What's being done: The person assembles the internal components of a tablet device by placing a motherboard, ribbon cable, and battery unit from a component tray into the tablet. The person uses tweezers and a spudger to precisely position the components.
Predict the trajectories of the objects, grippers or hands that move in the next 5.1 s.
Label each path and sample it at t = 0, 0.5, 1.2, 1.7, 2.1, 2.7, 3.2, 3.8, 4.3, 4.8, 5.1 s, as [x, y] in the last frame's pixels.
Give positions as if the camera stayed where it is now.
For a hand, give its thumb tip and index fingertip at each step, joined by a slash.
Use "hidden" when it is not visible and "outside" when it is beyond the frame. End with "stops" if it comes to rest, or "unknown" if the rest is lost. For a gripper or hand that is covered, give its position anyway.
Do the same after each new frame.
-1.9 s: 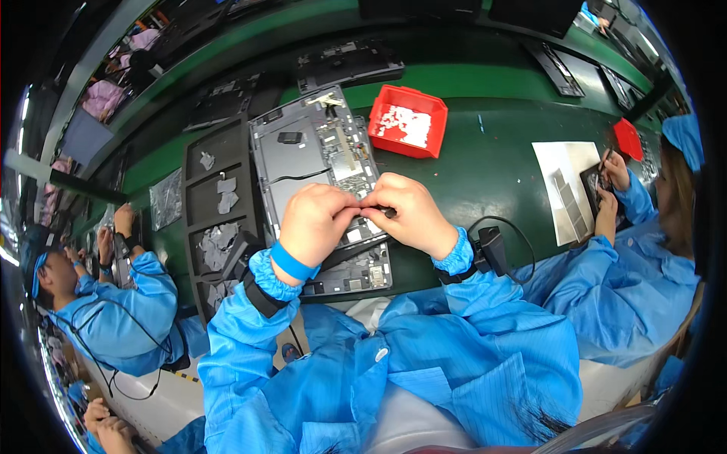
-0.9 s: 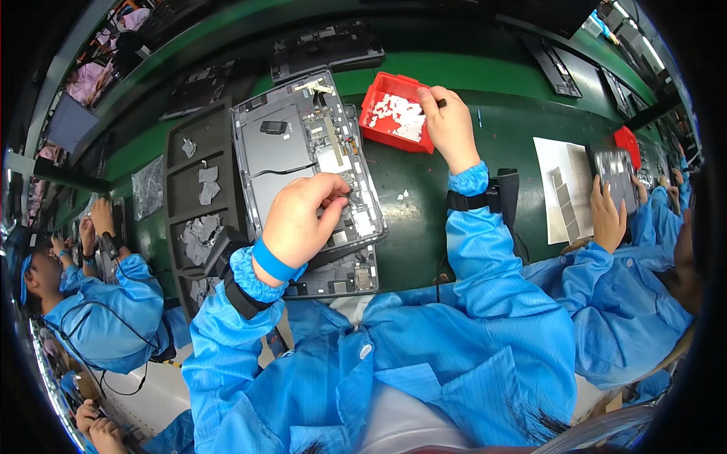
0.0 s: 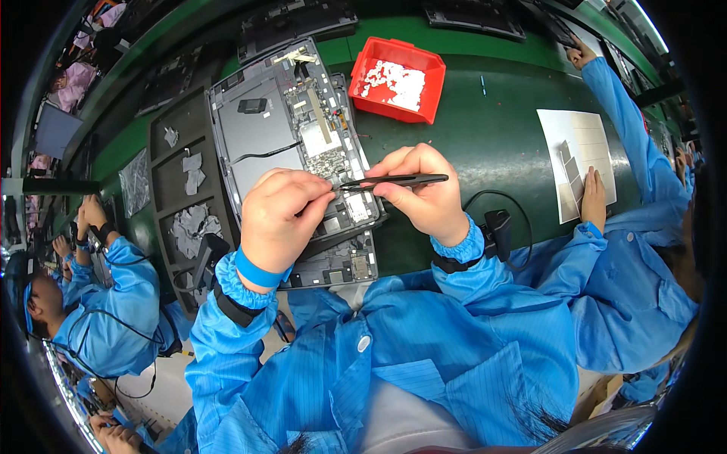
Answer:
black tweezers: [395, 180] [396, 190] [393, 200] [417, 193] [398, 208] [382, 224] [372, 220] [387, 219] [397, 209] [398, 133] [361, 106]
gray module with ribbon cable: [192, 162] [192, 162] [192, 162] [192, 162] [192, 162] [192, 162] [192, 162] [192, 162] [194, 163] [146, 148] [192, 85]
left hand: [321, 196]/[324, 186] [328, 206]/[332, 194] [325, 218]/[340, 193] [315, 217]/[339, 188] [324, 222]/[341, 187] [323, 225]/[337, 190] [324, 224]/[338, 189] [327, 223]/[335, 193] [185, 166]/[182, 154] [143, 161]/[137, 155] [182, 98]/[163, 76]
right hand: [375, 191]/[391, 178] [370, 198]/[391, 187] [366, 205]/[391, 194] [390, 198]/[411, 190] [375, 215]/[403, 202] [367, 229]/[394, 222] [365, 232]/[396, 231] [366, 227]/[375, 212] [373, 211]/[385, 194] [365, 136]/[378, 112] [337, 106]/[349, 92]

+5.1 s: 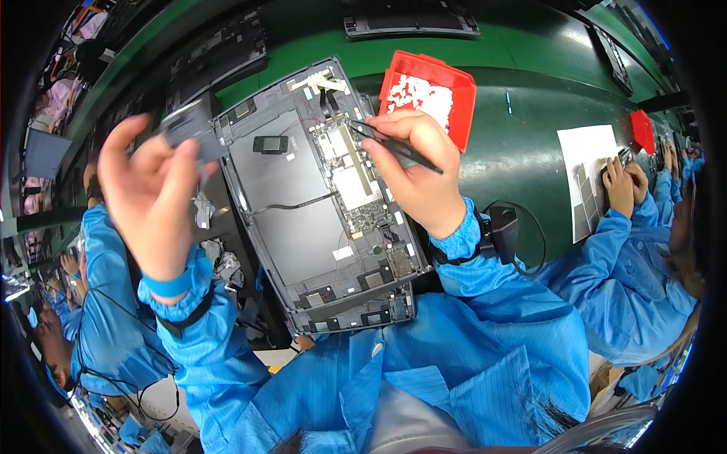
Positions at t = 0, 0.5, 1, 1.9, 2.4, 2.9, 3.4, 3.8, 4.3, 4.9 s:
black tweezers: [398, 146] [394, 160] [421, 131] [418, 129] [415, 128] [413, 130] [398, 161] [391, 157] [439, 159] [508, 167]
open gray tablet chassis: [318, 191] [318, 191] [318, 191] [318, 191] [318, 191] [318, 191] [318, 191] [318, 191] [318, 191] [323, 170]
gray module with ribbon cable: [191, 127] [298, 96] [279, 90] [303, 78] [307, 75] [306, 75] [307, 86] [309, 86] [308, 86] [311, 6]
left hand: [181, 147]/[152, 118] [280, 97]/[285, 107] [294, 87]/[292, 74] [314, 82]/[310, 70] [323, 82]/[315, 68] [320, 84]/[313, 69] [324, 110]/[299, 82] [333, 122]/[303, 74] [266, 187]/[217, 147] [232, 186]/[235, 152]
right hand: [369, 145]/[384, 130] [366, 152]/[380, 140] [400, 131]/[412, 118] [391, 123]/[405, 121] [383, 119]/[401, 118] [383, 119]/[399, 123] [365, 145]/[387, 147] [361, 146]/[381, 145] [416, 181]/[418, 167] [479, 163]/[470, 134]

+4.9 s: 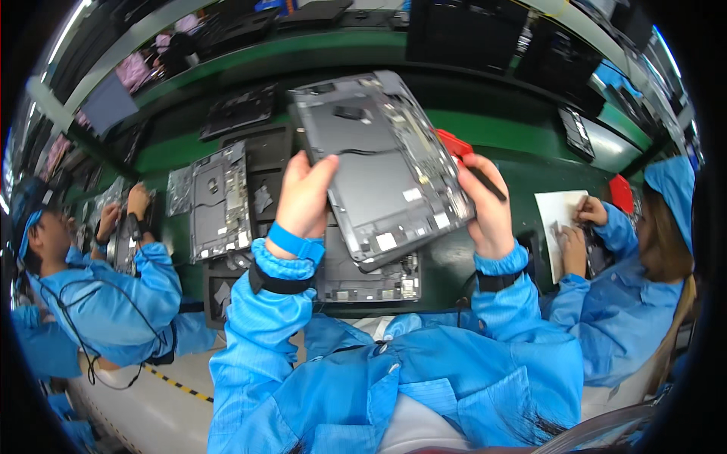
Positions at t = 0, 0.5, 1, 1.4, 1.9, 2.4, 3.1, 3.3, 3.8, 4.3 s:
open gray tablet chassis: [381, 165] [450, 68] [474, 111] [432, 112] stops
dark open tablet chassis: [239, 111] [239, 111] [239, 111] [239, 111] [228, 123] [222, 119] [212, 122] [212, 117] [196, 130] [199, 128]
left hand: [330, 155]/[329, 145] [284, 126]/[265, 98] [206, 222]/[195, 223] [212, 237]/[192, 238] [230, 232]/[214, 227] [200, 235]/[203, 231] [208, 246]/[214, 246] stops
right hand: [465, 174]/[461, 161] [518, 74]/[516, 80] [511, 105]/[512, 100] [410, 57]/[418, 59] [268, 105]/[280, 106] [245, 124]/[249, 125] [229, 125]/[234, 124] [229, 121]/[234, 119] [215, 152]/[215, 132] [216, 141]/[214, 138]

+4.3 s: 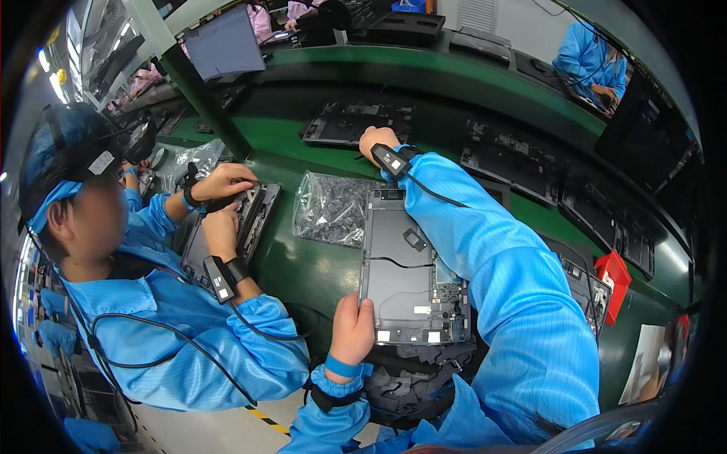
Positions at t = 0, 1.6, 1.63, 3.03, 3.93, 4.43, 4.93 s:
black tweezers: hidden hidden hidden hidden [608, 395] [584, 383] [576, 396]
open gray tablet chassis: [413, 267] [418, 250] [414, 250] [605, 282] hidden hidden hidden
dark open tablet chassis: [358, 125] [479, 149] [472, 148] [536, 181] hidden hidden hidden
open tablet chassis with red wire: hidden [364, 124] [364, 124] [484, 136] [583, 342] stops
left hand: [366, 301]/[368, 296] [347, 294]/[360, 288] [346, 295]/[362, 289] [484, 128]/[477, 136] [568, 374]/[579, 368] [565, 371]/[573, 366] [567, 378]/[575, 370]
right hand: [375, 151]/[372, 145] [503, 159]/[518, 161] [501, 159]/[517, 161] [637, 322]/[627, 314] [593, 395]/[592, 391] [577, 382]/[582, 377] [572, 382]/[580, 379]

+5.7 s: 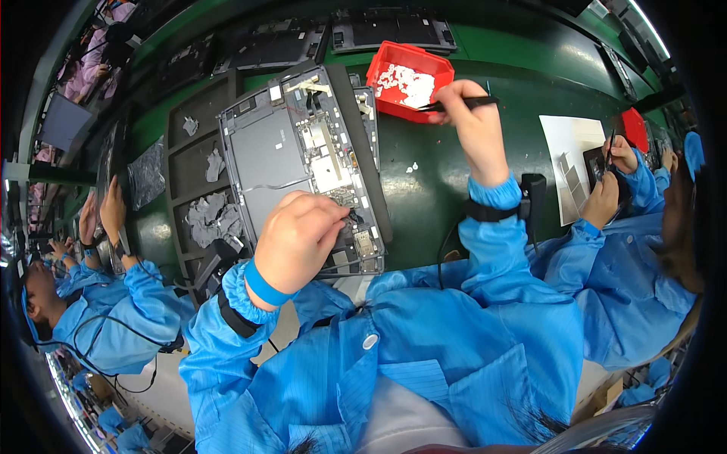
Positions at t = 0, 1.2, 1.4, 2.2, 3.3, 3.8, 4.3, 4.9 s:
black tweezers: [460, 104] [396, 240] [397, 238] [391, 252] [413, 214] [411, 211] [414, 172] [365, 148]
gray module with ribbon cable: hidden hidden hidden hidden hidden [227, 220] [198, 210] [278, 89]
left hand: [335, 224]/[341, 213] [340, 256]/[346, 237] [338, 250]/[348, 227] [330, 252]/[347, 224] [230, 215]/[225, 209] [227, 222]/[220, 210] [207, 215]/[201, 220] [294, 92]/[289, 93]
right hand: [438, 92]/[441, 101] [372, 239]/[382, 229] [370, 239]/[379, 227] [372, 244]/[385, 241] [394, 218]/[416, 204] [393, 215]/[415, 201] [389, 174]/[413, 158] [345, 146]/[358, 135]

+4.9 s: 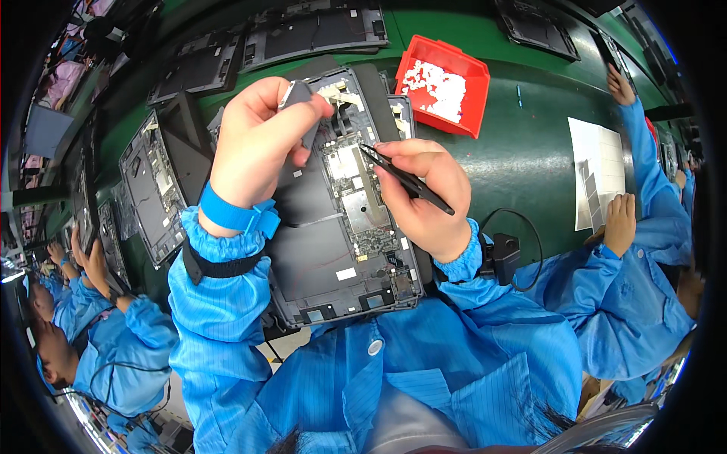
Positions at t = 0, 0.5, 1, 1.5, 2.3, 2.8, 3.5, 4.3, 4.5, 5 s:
black tweezers: [407, 178] [415, 174] [429, 167] [434, 165] [431, 148] [433, 150] [428, 162] [417, 193] [414, 193] [413, 180]
gray module with ribbon cable: [298, 100] [313, 95] [266, 92] [242, 108] [315, 87] [324, 90] [324, 94] [322, 102] [322, 104] [337, 103]
left hand: [319, 105]/[311, 105] [328, 97]/[329, 96] [263, 109]/[255, 77] [245, 114]/[241, 90] [324, 92]/[321, 80] [330, 100]/[322, 80] [330, 104]/[319, 80] [326, 115]/[315, 94] [325, 117]/[315, 96] [344, 141]/[319, 87]
right hand: [381, 173]/[401, 164] [383, 170]/[406, 159] [393, 169]/[423, 151] [398, 168]/[428, 152] [408, 153]/[429, 141] [402, 151]/[426, 140] [394, 154]/[421, 149] [385, 176]/[414, 179] [383, 175]/[410, 180] [386, 173]/[411, 167]

